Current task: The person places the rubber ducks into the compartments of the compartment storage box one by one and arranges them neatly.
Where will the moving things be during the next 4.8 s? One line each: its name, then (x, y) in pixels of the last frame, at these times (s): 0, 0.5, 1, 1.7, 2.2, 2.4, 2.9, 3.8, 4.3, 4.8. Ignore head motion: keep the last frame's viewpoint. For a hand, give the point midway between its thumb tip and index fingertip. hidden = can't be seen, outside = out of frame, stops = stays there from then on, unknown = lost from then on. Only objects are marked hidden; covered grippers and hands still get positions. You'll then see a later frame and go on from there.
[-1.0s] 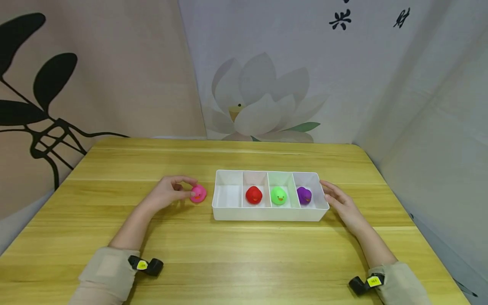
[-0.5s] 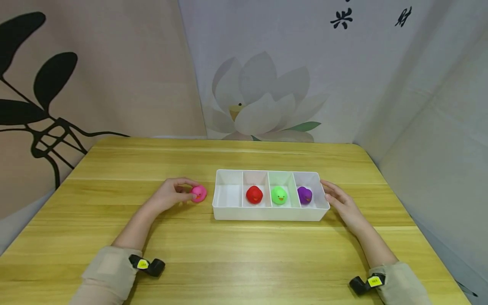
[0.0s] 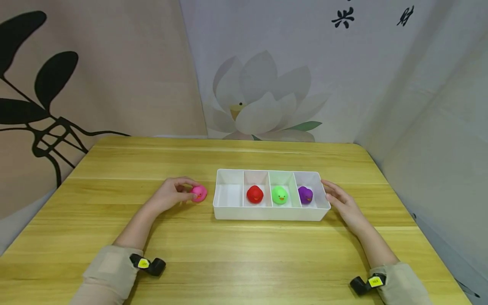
pink rubber duck: (199, 194) (199, 190) (199, 185) (207, 183) (218, 181) (221, 181) (227, 185) (229, 193) stops
left hand: (194, 191) (195, 188) (194, 183) (204, 180) (214, 181) (217, 181) (222, 185) (226, 191) stops

